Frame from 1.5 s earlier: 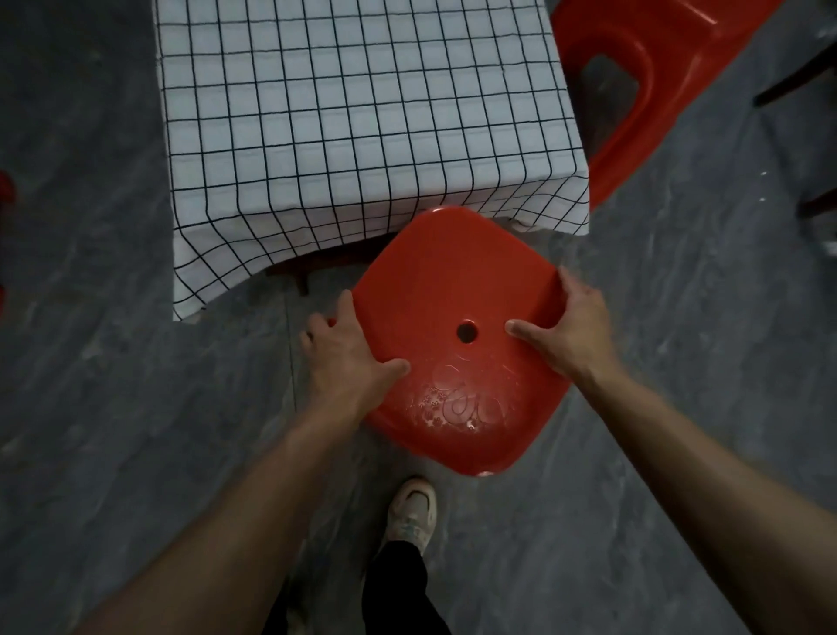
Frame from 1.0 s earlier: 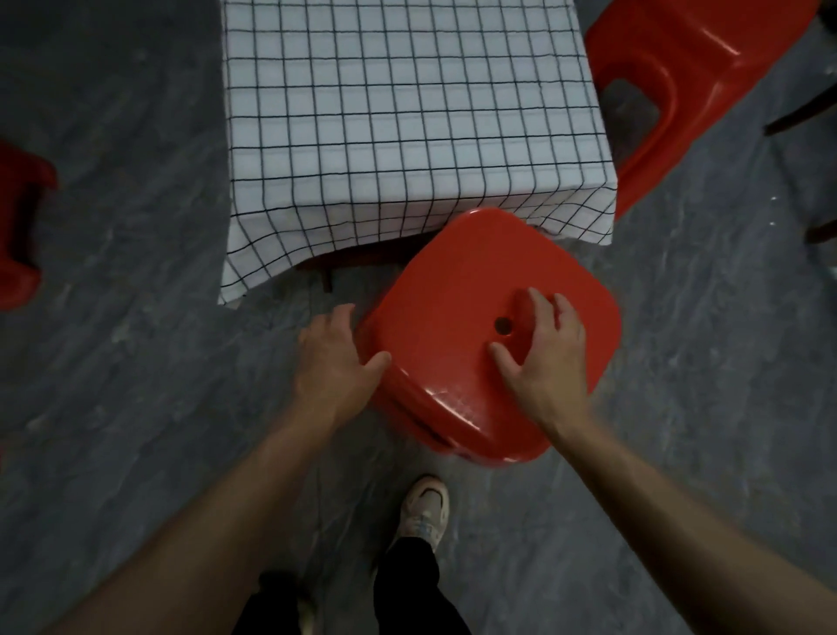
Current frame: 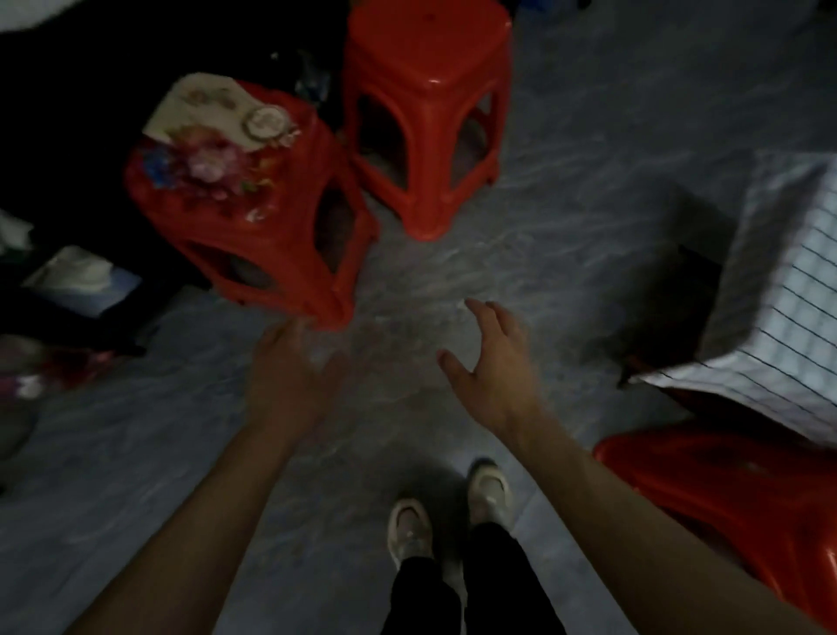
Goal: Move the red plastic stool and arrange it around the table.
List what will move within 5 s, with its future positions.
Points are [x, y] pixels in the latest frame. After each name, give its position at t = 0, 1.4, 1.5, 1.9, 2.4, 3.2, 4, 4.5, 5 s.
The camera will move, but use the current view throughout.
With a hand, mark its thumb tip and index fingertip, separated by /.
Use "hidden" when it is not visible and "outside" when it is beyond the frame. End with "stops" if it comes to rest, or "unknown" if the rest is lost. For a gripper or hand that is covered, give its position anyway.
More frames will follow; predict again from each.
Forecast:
red stool with floral seat: [235, 177] [205, 134] [213, 138] [235, 157] [306, 189] [478, 243] [644, 211] [678, 222] [674, 225]
left hand: [344, 352]/[316, 326] [173, 164]/[126, 144] [178, 169]/[131, 147] [192, 184]/[143, 171] [255, 191]/[220, 179] [434, 222]/[399, 192] [624, 168]/[588, 138] [660, 177]/[632, 144] [654, 153]/[636, 113]
right hand: [439, 351]/[471, 297] [263, 130]/[293, 85] [266, 138]/[296, 89] [269, 138]/[310, 94] [340, 166]/[391, 136] [531, 212]/[590, 201] [728, 174]/[795, 178] [755, 183]/[820, 189] [739, 159]/[776, 159]

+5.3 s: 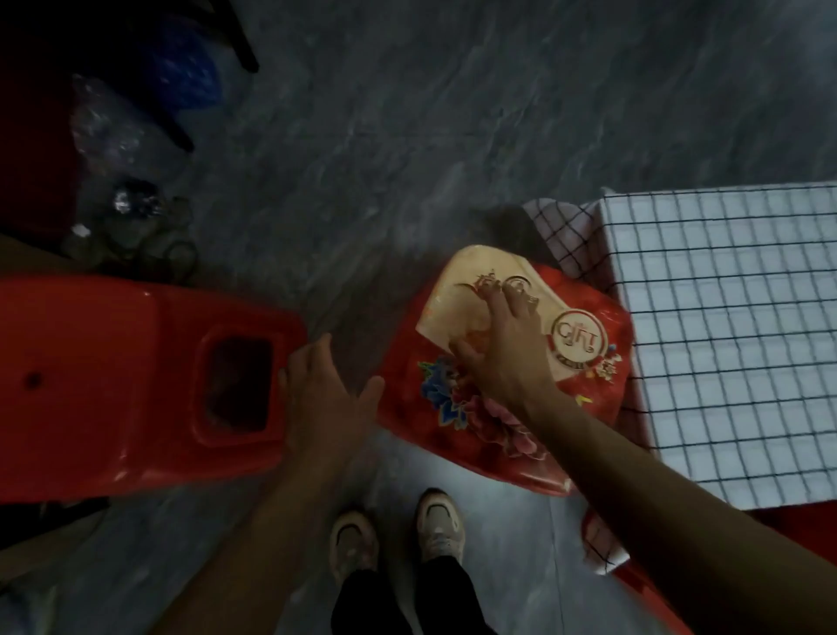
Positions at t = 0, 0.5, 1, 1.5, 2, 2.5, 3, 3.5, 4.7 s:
plain red plastic stool: [98, 384] [98, 384] [98, 384] [101, 387] [96, 365] outside hidden hidden outside
left hand: [375, 376]/[323, 332] [152, 367]/[100, 335] outside outside outside outside unknown
right hand: [454, 337]/[483, 284] [223, 343]/[252, 273] [55, 379]/[72, 293] [84, 363]/[106, 269] [42, 321]/[115, 251] outside unknown

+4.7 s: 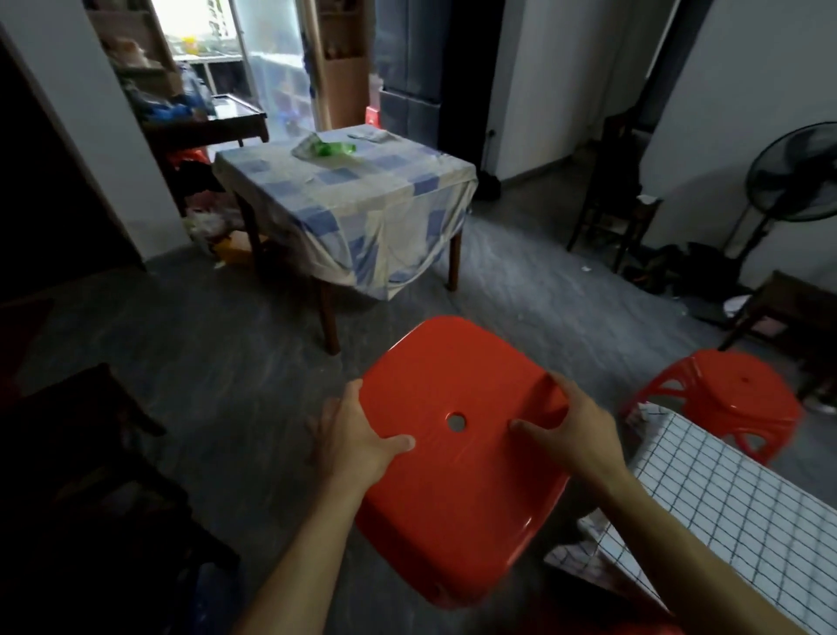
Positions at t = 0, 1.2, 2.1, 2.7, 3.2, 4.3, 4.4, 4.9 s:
plain red plastic stool: [456, 439] [492, 270] [568, 304] [564, 364] [566, 391] [566, 403] stops
left hand: [415, 438]/[363, 379] [469, 258]/[458, 228] [550, 292]/[553, 268] [548, 353]/[554, 332] [542, 382]/[551, 359] [542, 402]/[553, 369] stops
right hand: [510, 423]/[550, 373] [525, 270]/[563, 270] [592, 317]/[632, 324] [578, 378]/[614, 388] [577, 402]/[616, 415] [565, 417]/[615, 421] stops

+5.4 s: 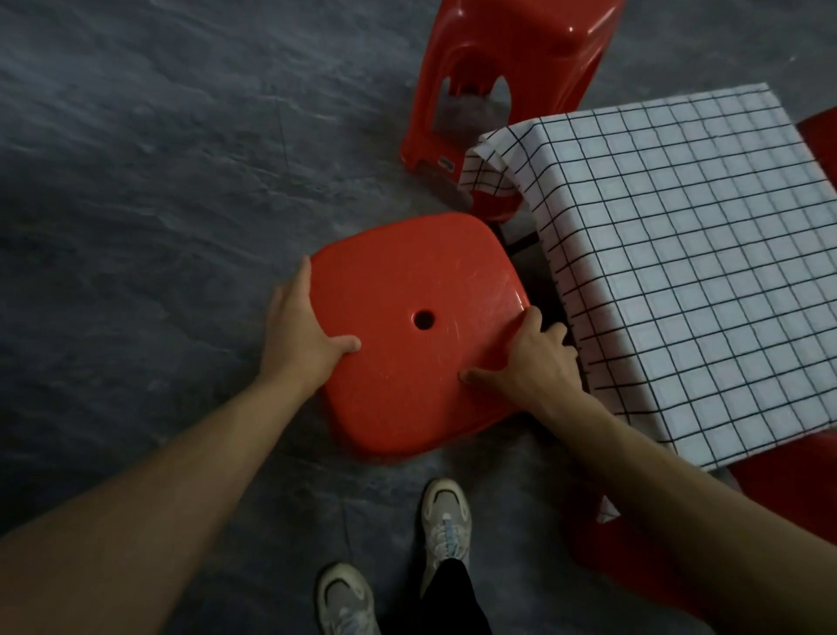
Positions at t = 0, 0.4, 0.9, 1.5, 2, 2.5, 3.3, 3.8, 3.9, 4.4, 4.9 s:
plain red plastic stool: [421, 323] [422, 325] [389, 320] [328, 329] [303, 344] [305, 351] [332, 354] stops
left hand: [363, 343]/[303, 260] [402, 382]/[331, 284] [357, 381]/[290, 282] [281, 408]/[211, 292] [248, 434]/[172, 317] [241, 440]/[176, 330] [239, 428]/[176, 326] [147, 349]/[100, 249] [46, 284]/[4, 165] unknown
right hand: [460, 377]/[535, 316] [459, 369]/[496, 267] [422, 370]/[464, 273] [351, 383]/[389, 283] [323, 404]/[358, 304] [319, 409]/[314, 305] [324, 397]/[322, 300] [205, 336]/[307, 244] [178, 305]/[280, 190] unknown

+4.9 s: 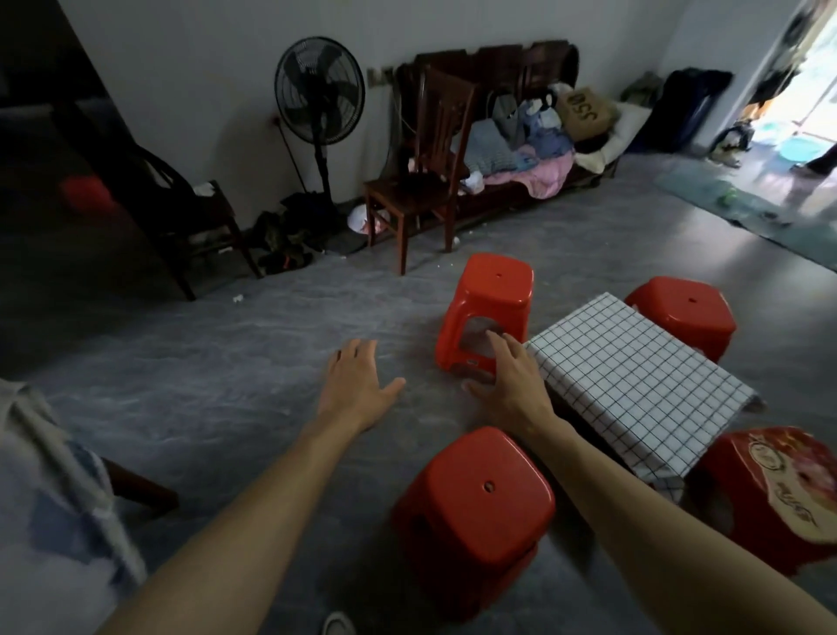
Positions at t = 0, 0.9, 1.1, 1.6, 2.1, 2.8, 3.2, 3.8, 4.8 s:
left hand: [402, 375]/[369, 337] [306, 250]/[291, 218] [314, 206]/[306, 182] [356, 155]/[356, 139] [412, 129]/[418, 120] [490, 105]/[496, 104] [533, 93]/[540, 93] [609, 111]/[620, 111] [609, 133]/[616, 138]
right hand: [465, 382]/[491, 330] [343, 224]/[374, 193] [351, 183]/[380, 158] [386, 150]/[412, 130] [430, 133]/[457, 121] [511, 112]/[537, 106] [547, 99]/[573, 96] [621, 117]/[647, 118] [583, 125]/[573, 124]

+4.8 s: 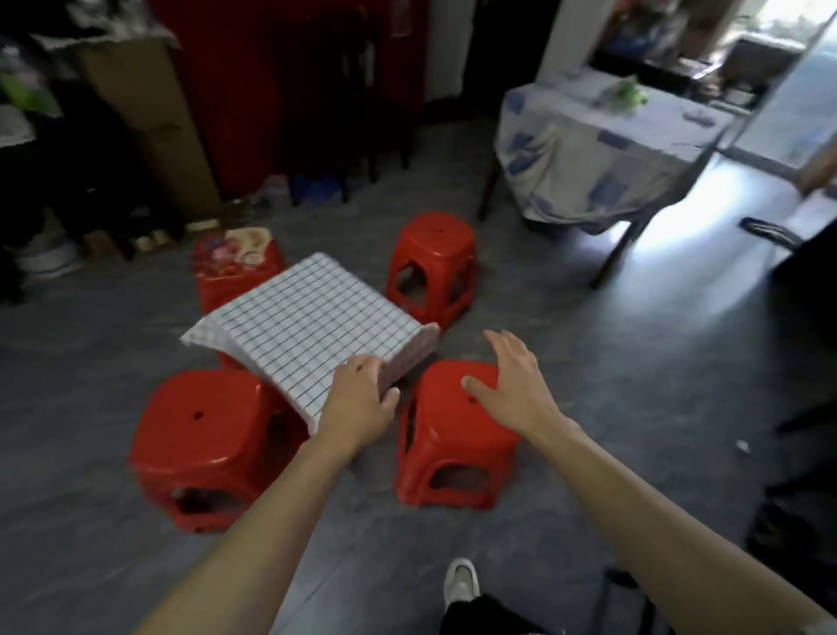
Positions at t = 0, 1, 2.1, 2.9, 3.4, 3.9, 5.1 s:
plain red plastic stool: [459, 422] [459, 422] [468, 421] [456, 427] [450, 428] [477, 455] [497, 469]
left hand: [397, 387]/[386, 359] [459, 338]/[453, 323] [454, 412]/[442, 374] [440, 409]/[441, 371] [433, 406]/[439, 370] [456, 434]/[462, 395] [466, 448]/[476, 409]
right hand: [465, 379]/[490, 331] [514, 359]/[543, 341] [474, 418]/[500, 387] [458, 424]/[493, 404] [453, 424]/[491, 407] [481, 454]/[520, 438] [501, 469]/[537, 458]

